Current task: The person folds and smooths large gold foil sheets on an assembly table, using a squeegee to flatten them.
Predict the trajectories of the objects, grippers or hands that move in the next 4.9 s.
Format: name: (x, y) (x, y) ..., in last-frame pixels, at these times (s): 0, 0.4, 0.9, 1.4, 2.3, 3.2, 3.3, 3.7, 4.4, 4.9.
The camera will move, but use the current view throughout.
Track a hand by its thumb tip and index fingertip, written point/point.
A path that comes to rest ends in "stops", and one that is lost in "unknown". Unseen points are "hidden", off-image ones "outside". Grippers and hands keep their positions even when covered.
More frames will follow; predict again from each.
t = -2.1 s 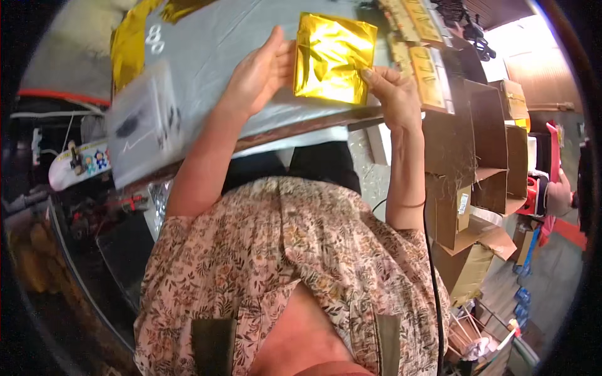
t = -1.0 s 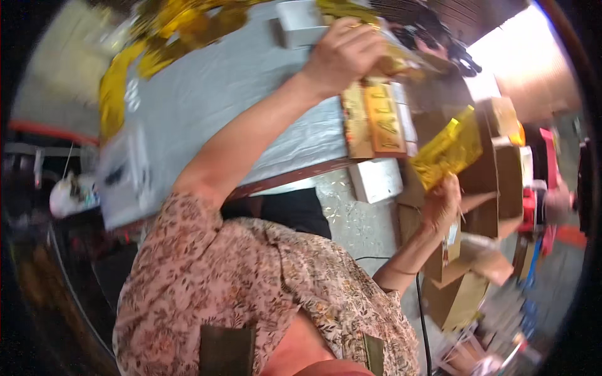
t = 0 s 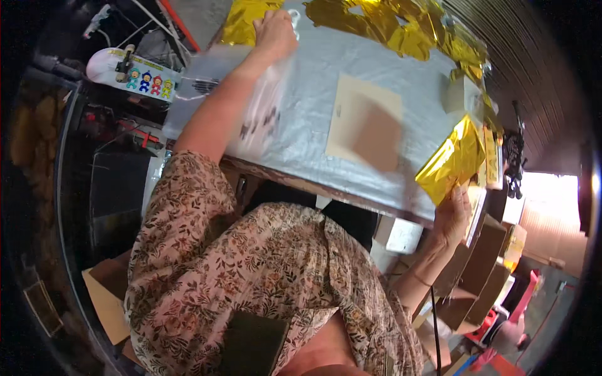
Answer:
folded gold foil sheet: (453, 161) (442, 156) (419, 117) (423, 126) (421, 131) (370, 116) (369, 117) (368, 119) (363, 120) (361, 119)
small white ribbon coil: (293, 21) (362, 112) (359, 122) (359, 122) (358, 124) hidden hidden hidden hidden hidden
left hand: (290, 37)/(290, 36) (359, 119)/(355, 113) (337, 140)/(342, 94) (353, 103)/(356, 99) (356, 133)/(351, 111) (326, 145)/(335, 81) (325, 148)/(336, 84) (365, 133)/(381, 104) (364, 137)/(382, 107) (361, 139)/(376, 99)
right hand: (457, 190)/(454, 176) (450, 183)/(448, 179) (433, 147)/(425, 140) (433, 154)/(426, 147) (433, 159)/(425, 154) (393, 129)/(390, 134) (391, 127)/(390, 134) (386, 129)/(386, 136) (378, 144)/(387, 118) (379, 143)/(385, 117)

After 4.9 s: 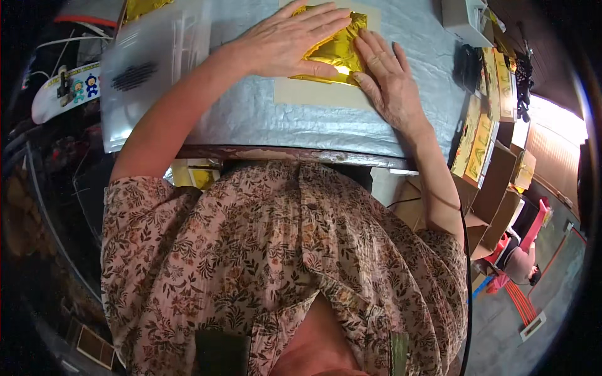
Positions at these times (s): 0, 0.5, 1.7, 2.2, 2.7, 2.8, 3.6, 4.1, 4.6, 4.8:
thin clear plastic straw: hidden hidden hidden hidden (343, 97) (333, 95) (332, 90) stops
left hand: (332, 73)/(343, 18) (341, 51)/(361, 18) (348, 61)/(367, 29) (351, 63)/(363, 27) (353, 57)/(371, 22) unknown
right hand: (358, 74)/(360, 39) (353, 75)/(359, 39) (476, 6)/(486, 15) (499, 11)/(494, 9) (357, 116)/(363, 113) (348, 112)/(355, 108) (344, 106)/(350, 104) (345, 108)/(350, 105) (343, 103)/(348, 102) (339, 102)/(347, 103)

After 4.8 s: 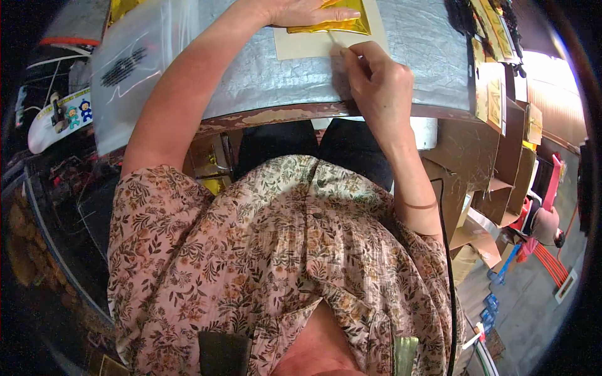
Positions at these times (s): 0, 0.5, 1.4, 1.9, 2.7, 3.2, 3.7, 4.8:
right hand: (346, 54)/(354, 55) (338, 51)/(350, 53) (339, 46)/(347, 49) (340, 52)/(350, 57) (342, 68)/(331, 41) (359, 70)/(341, 40) (359, 73)/(349, 56) (355, 65)/(343, 37)

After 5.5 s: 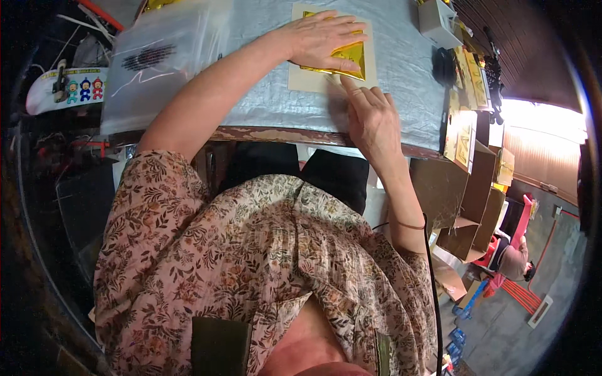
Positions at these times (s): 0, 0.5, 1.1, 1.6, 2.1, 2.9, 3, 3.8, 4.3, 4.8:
folded gold foil sheet: (334, 46) (332, 49) (333, 48) (334, 48) (329, 46) (331, 51) (330, 51) (335, 51) (335, 50) (363, 43)
beige cardboard backing card: (332, 50) (332, 50) (332, 50) (332, 50) (332, 50) (332, 50) (332, 50) (332, 50) (335, 53) (362, 50)
left hand: (353, 68)/(363, 33) (348, 70)/(363, 33) (352, 71)/(363, 31) (351, 77)/(369, 26) (314, 73)/(335, 18) (338, 89)/(345, 34) (338, 89)/(346, 34) (339, 80)/(347, 31) (342, 81)/(348, 30) (321, 12)/(307, 10)
right hand: (354, 102)/(347, 76) (352, 102)/(339, 79) (409, 90)/(410, 79) (356, 78)/(359, 47) (354, 80)/(360, 47) (353, 86)/(360, 55) (351, 80)/(360, 52) (369, 50)/(374, 56) (363, 55)/(363, 63) (392, 61)/(383, 63)

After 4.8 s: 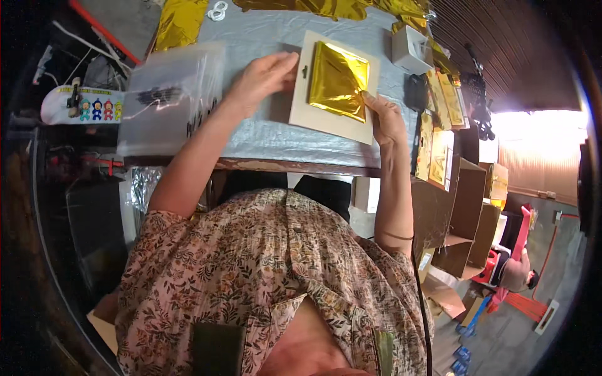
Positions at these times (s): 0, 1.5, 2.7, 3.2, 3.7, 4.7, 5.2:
folded gold foil sheet: (339, 81) (327, 132) (335, 137) (374, 114) (373, 101) (373, 118) (365, 113)
beige cardboard backing card: (335, 88) (329, 136) (337, 143) (367, 121) (359, 109) (369, 124) (361, 120)
clear plastic packaging bag: hidden hidden hidden (170, 103) (176, 101) (296, 90) (298, 87)
left hand: (296, 59)/(289, 55) (427, 74)/(430, 73) (349, 94)/(351, 86) (152, 103)/(153, 92) (165, 119)/(161, 110) (302, 102)/(286, 88) (296, 91)/(286, 91)
right hand: (365, 95)/(358, 97) (355, 140)/(348, 142) (366, 144)/(359, 142) (397, 134)/(391, 129) (395, 121)/(388, 117) (397, 134)/(390, 133) (388, 125)/(381, 127)

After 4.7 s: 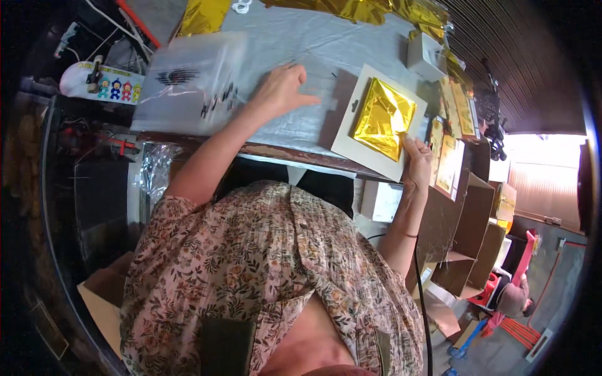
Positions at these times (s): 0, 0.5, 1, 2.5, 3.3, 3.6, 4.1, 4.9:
folded gold foil sheet: (384, 118) (376, 113) (363, 107) (350, 67) (330, 70) (329, 65) (310, 65) (347, 76)
beige cardboard backing card: (379, 122) (372, 118) (362, 112) (346, 75) (326, 76) (324, 71) (304, 70) (345, 79)
clear plastic packaging bag: (310, 85) (312, 82) (323, 81) (323, 60) (317, 78) (308, 74) (302, 71) (350, 79)
left hand: (315, 97)/(300, 82) (310, 86)/(301, 86) (320, 81)/(315, 80) (258, 60)/(253, 55) (307, 50)/(332, 42) (300, 65)/(328, 55) (351, 92)/(350, 80) (289, 70)/(285, 26)
right hand: (406, 136)/(400, 135) (399, 126)/(392, 128) (389, 115)/(385, 118) (373, 85)/(367, 88) (360, 86)/(358, 88) (355, 86)/(353, 85) (342, 84)/(340, 77) (386, 95)/(385, 92)

